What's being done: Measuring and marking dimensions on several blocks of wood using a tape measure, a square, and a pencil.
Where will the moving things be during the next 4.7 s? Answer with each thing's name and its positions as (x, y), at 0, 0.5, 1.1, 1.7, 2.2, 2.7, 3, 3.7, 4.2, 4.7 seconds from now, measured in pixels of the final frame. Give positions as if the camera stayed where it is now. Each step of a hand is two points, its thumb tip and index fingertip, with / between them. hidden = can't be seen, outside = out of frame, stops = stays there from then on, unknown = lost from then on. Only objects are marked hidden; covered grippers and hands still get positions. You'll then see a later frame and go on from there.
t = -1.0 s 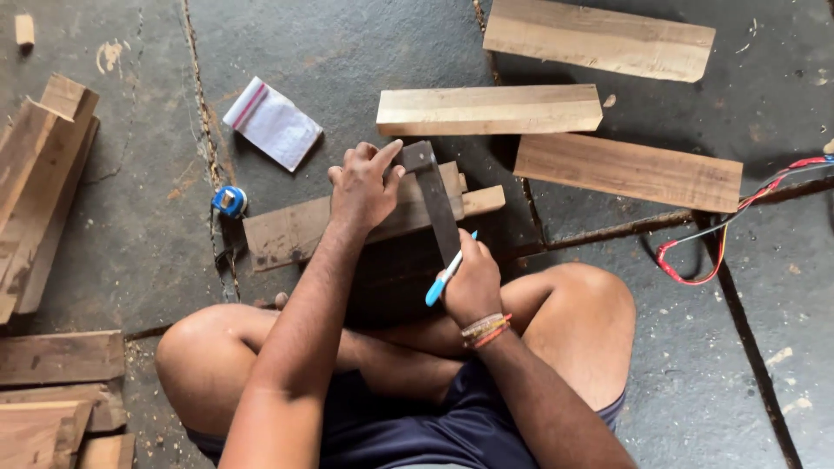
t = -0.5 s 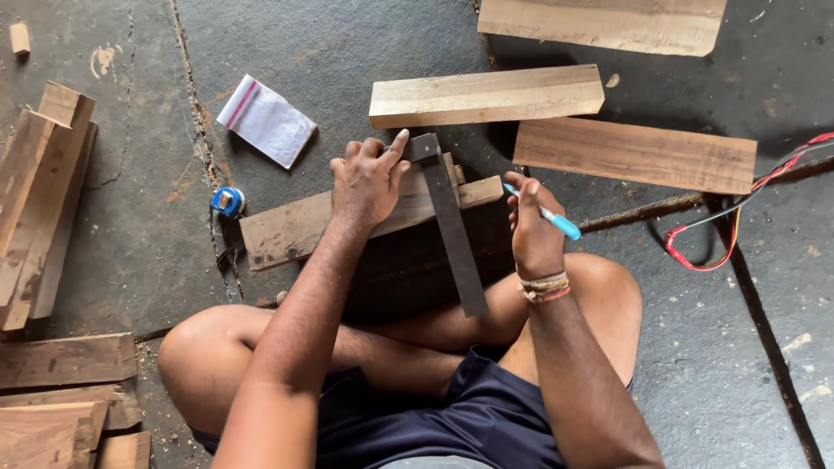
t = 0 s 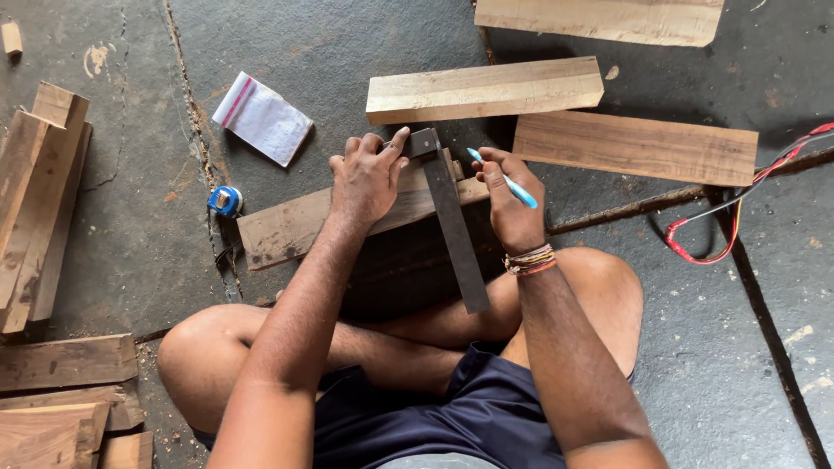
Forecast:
metal try square: (444, 202) (442, 202) (437, 204) (435, 203) (436, 202) (514, 143) outside (785, 354) stops
blue and white pen: (504, 180) (468, 187) (499, 156) (492, 158) (509, 178) (537, 204) (811, 239) (651, 186) (586, 163) (601, 170)
grey-brown wood block with dark stains: (347, 212) (347, 212) (347, 212) (347, 212) (347, 212) (347, 212) (357, 207) (357, 202) (411, 69) (606, 71)
left hand: (404, 161)/(404, 132) (402, 161)/(401, 133) (413, 164)/(393, 137) (410, 160)/(392, 136) (411, 159)/(394, 136) (331, 162)/(320, 135) (319, 223)/(302, 187) (362, 216)/(378, 179) (402, 91)/(409, 47) (579, 43)/(607, 19)
right hand: (486, 162)/(480, 151) (454, 175)/(454, 175) (463, 161)/(461, 158) (465, 163)/(462, 165) (478, 174)/(476, 174) (512, 215)/(529, 188) (748, 251)/(771, 255) (636, 173)/(671, 169) (581, 145)/(598, 131) (599, 146)/(617, 131)

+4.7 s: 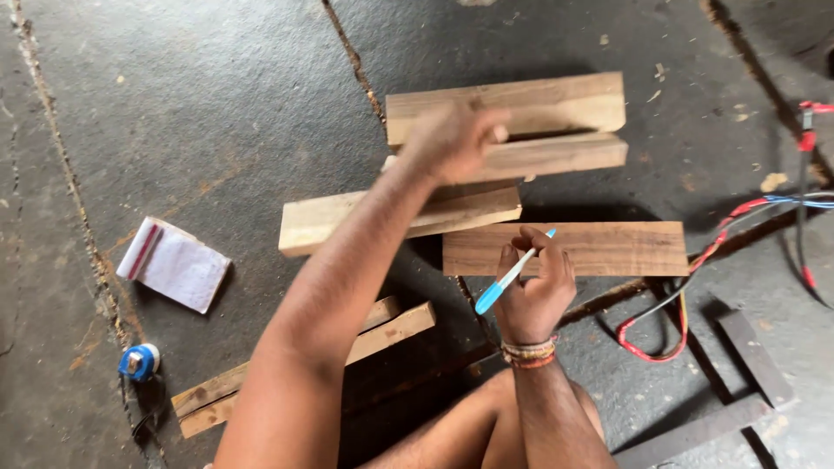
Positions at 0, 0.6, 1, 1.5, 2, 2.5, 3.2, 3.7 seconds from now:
blue and white pen: (515, 271) (491, 274) (494, 273) (457, 261) (474, 271) (442, 275) (443, 277) (467, 287)
pale wood block with clipped corner: (400, 215) (412, 222) (355, 273) (326, 298) (307, 347) (293, 347) (271, 359) (296, 334)
left hand: (478, 136)/(500, 110) (345, 250)/(362, 193) (280, 297)/(300, 281) (190, 353)/(197, 323) (218, 360)/(229, 364) (221, 366)/(235, 369) (219, 380)/(201, 362) (346, 373)/(317, 306)
right hand: (509, 246)/(524, 230) (486, 253)/(494, 241) (491, 256)/(499, 241) (435, 256)/(443, 227) (438, 255)/(431, 241) (409, 277)/(407, 258) (403, 286)/(406, 266) (432, 266)/(435, 250)

